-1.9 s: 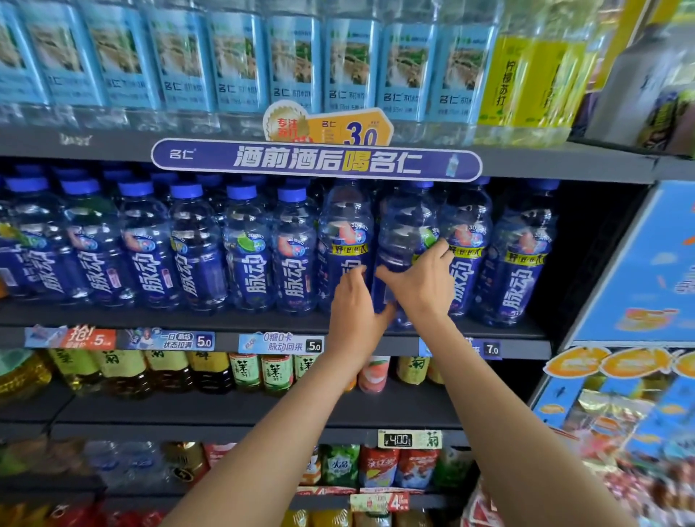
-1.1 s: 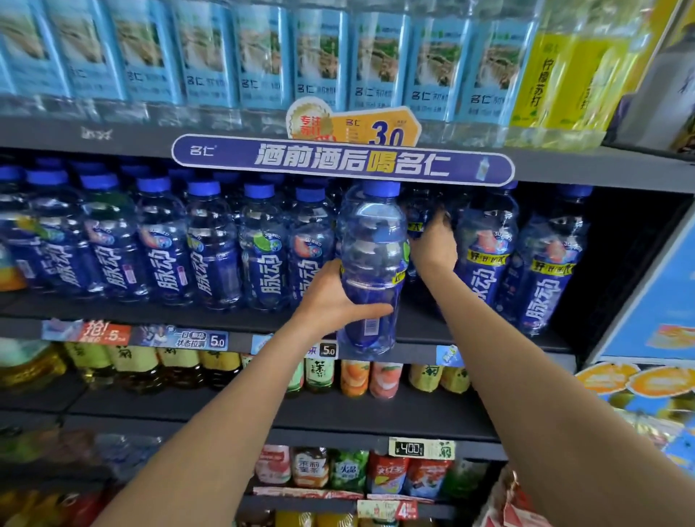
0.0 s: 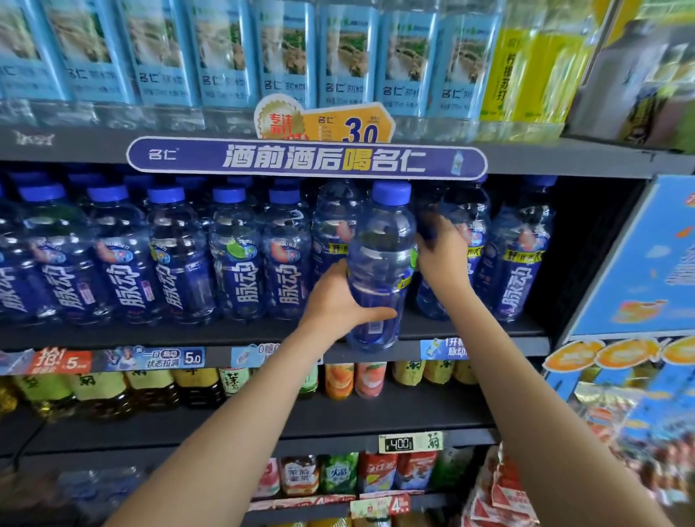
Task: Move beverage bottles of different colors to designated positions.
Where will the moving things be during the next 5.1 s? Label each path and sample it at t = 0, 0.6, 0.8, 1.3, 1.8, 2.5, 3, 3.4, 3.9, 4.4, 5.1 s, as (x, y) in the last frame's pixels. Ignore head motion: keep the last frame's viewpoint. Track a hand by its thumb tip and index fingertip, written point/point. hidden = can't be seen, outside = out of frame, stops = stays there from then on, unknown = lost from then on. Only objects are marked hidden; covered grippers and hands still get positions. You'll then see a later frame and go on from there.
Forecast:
large blue lime drink bottle: (381, 264) (405, 258) (400, 252) (402, 249) (401, 248) (402, 248) (404, 248) (398, 250) hidden hidden hidden
left hand: (395, 310)/(367, 269) (358, 301)/(325, 276) (359, 284)/(312, 269) (359, 277)/(315, 273) (360, 282)/(317, 280) (402, 303)/(370, 290) (393, 307)/(372, 294) (308, 314)/(301, 299) outside outside outside
right hand: (414, 231)/(419, 221) (392, 300)/(424, 253) (387, 290)/(423, 249) (382, 286)/(423, 277) (375, 282)/(418, 278) (436, 275)/(473, 275) (441, 282)/(480, 282) (409, 290)/(425, 282) outside outside outside

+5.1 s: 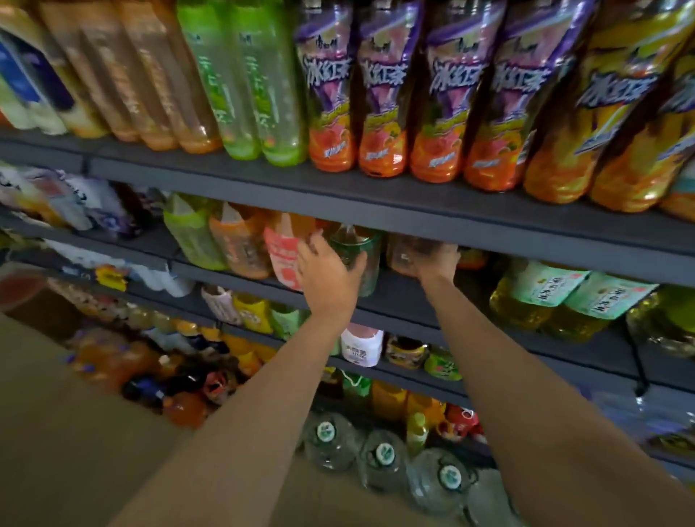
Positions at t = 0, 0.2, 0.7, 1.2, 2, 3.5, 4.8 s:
large orange-label tea bottle: (410, 253) (416, 253) (419, 236) (410, 260) (420, 257) (407, 273) (407, 273)
large purple-label iced tea bottle: (471, 258) (471, 258) (471, 258) (471, 258) (470, 237) (468, 285) (474, 281)
left hand: (361, 250)/(319, 232) (359, 259)/(314, 233) (370, 237)/(329, 212) (368, 235)/(329, 213) (429, 248)/(396, 223) (438, 307)/(433, 284) (450, 302)/(446, 263)
right hand: (398, 240)/(436, 231) (389, 247)/(443, 243) (388, 222)/(449, 216) (376, 253)/(448, 237) (443, 232)/(511, 224) (494, 291)/(567, 294) (494, 291)/(515, 279)

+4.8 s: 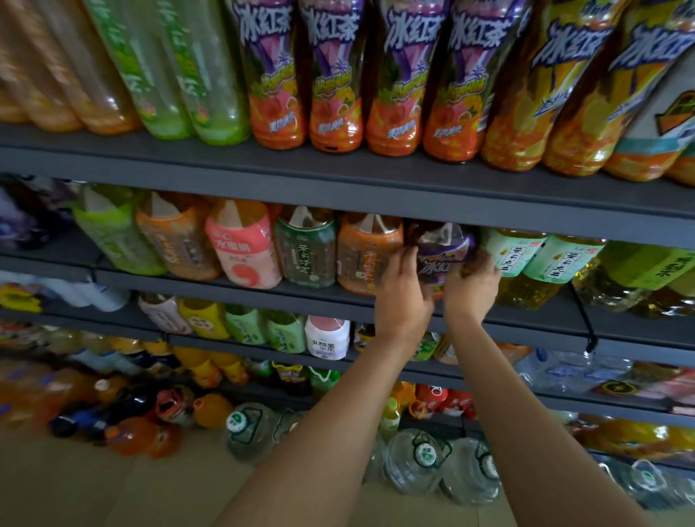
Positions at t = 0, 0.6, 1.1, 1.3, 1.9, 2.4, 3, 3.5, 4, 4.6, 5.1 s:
purple grape sparkling water bottle: hidden outside outside outside (0, 203) (54, 208) (55, 209) (46, 205) (55, 206) (11, 201) (11, 201)
light blue sparkling water bottle: hidden hidden outside outside outside outside outside (4, 200) (12, 200) (6, 203) (6, 203)
left hand: (419, 281)/(411, 241) (316, 270)/(314, 243) outside outside outside outside (8, 209)/outside (21, 228)/(12, 208) (32, 230)/(16, 209) outside outside
right hand: (460, 265)/(477, 252) (406, 257)/(433, 260) outside/(7, 255) outside outside/(23, 205) (42, 221)/(73, 214) (42, 233)/(77, 222) (34, 231)/(72, 221) (48, 233)/(85, 222) outside outside

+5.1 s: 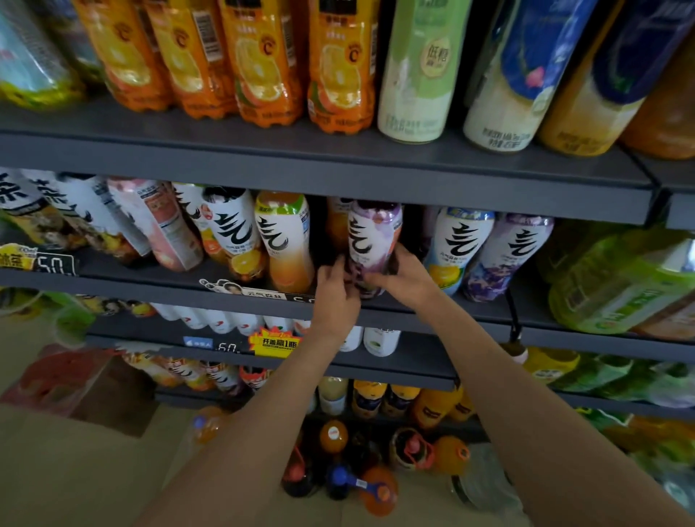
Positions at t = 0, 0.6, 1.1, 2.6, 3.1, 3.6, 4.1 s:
light blue sparkling water bottle: (456, 249) (456, 246) (477, 267) (388, 242) (395, 240) stops
purple grape sparkling water bottle: (372, 246) (396, 246) (419, 243) (449, 244) (447, 246) stops
left hand: (347, 285)/(340, 251) (407, 287)/(376, 258) (427, 276)/(402, 253) (387, 279)/(367, 244) (394, 267)/(369, 237) (398, 275)/(366, 246) (245, 267)/(219, 254)
right hand: (361, 279)/(374, 250) (431, 263)/(468, 257) (444, 287)/(484, 282) (428, 264)/(437, 252) (432, 269)/(454, 272) (480, 283)/(515, 276) (294, 273)/(324, 256)

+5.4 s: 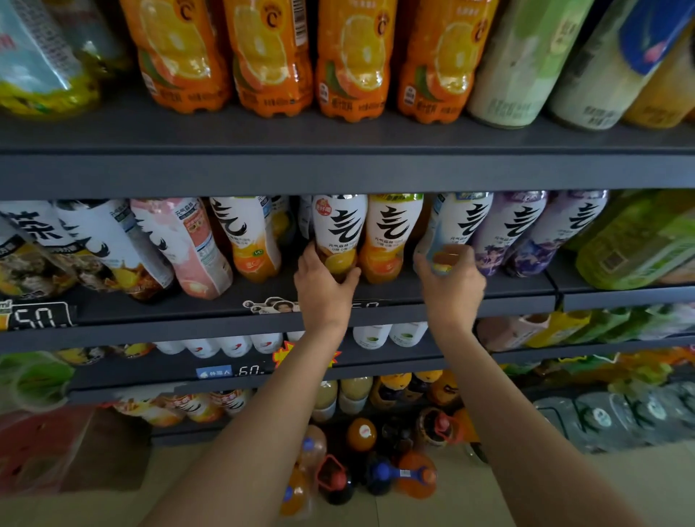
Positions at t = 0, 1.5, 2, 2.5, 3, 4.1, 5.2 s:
black-topped lemon sparkling drink bottle: (339, 234) (345, 229) (352, 242) stops
orange sparkling water bottle: (247, 237) (247, 237) (247, 237) (246, 236) (266, 242) (263, 240) (280, 241)
pink peach sparkling water bottle: (185, 246) (181, 237) (187, 245) (187, 240) (204, 241) stops
black-topped lemon sparkling drink bottle: (119, 248) (119, 248) (119, 248) (119, 248) (119, 248) (125, 246) (150, 238)
left hand: (355, 263)/(313, 238) (241, 261)/(215, 249) (275, 277)/(284, 288) (195, 260)/(167, 251) (219, 265)/(177, 248) (132, 278)/(105, 274) (115, 239)/(39, 238)
right hand: (418, 252)/(442, 251) (328, 246)/(332, 254) (305, 300)/(313, 284) (226, 245)/(277, 214) (250, 267)/(284, 226) (199, 273)/(221, 264) (126, 265)/(160, 257)

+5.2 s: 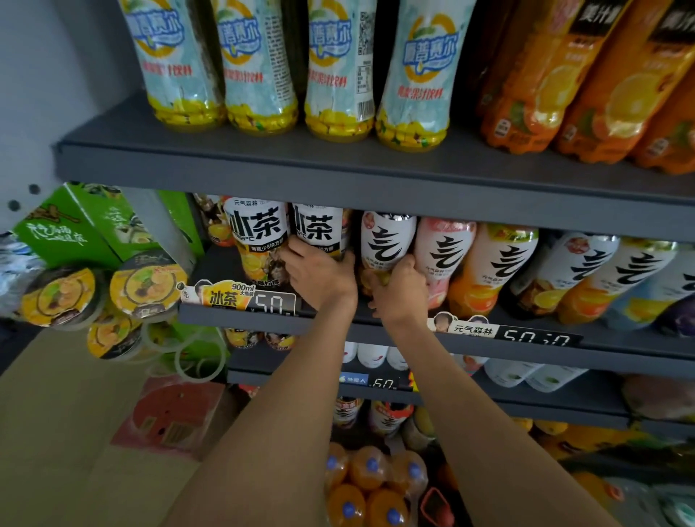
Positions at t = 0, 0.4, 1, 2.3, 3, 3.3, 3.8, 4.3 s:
white-label iced tea bottle: (260, 239) (260, 239) (260, 239) (258, 233) (255, 237) (256, 232) (258, 233) (240, 239)
white-label iced tea bottle: (214, 219) (214, 219) (213, 220) (198, 223) (192, 231) (192, 235) (192, 235) (194, 224)
left hand: (350, 246)/(293, 238) (348, 254)/(289, 248) (220, 231)/(195, 225) (227, 246)/(166, 238) (225, 256)/(176, 261) (290, 257)/(229, 247) (286, 257)/(232, 256) (230, 238)/(169, 234)
right hand: (360, 271)/(385, 267) (363, 270)/(386, 268) (256, 250)/(281, 232) (255, 246)/(286, 239) (276, 259)/(292, 263) (304, 276)/(351, 243) (308, 271)/(348, 257) (252, 255)/(258, 258)

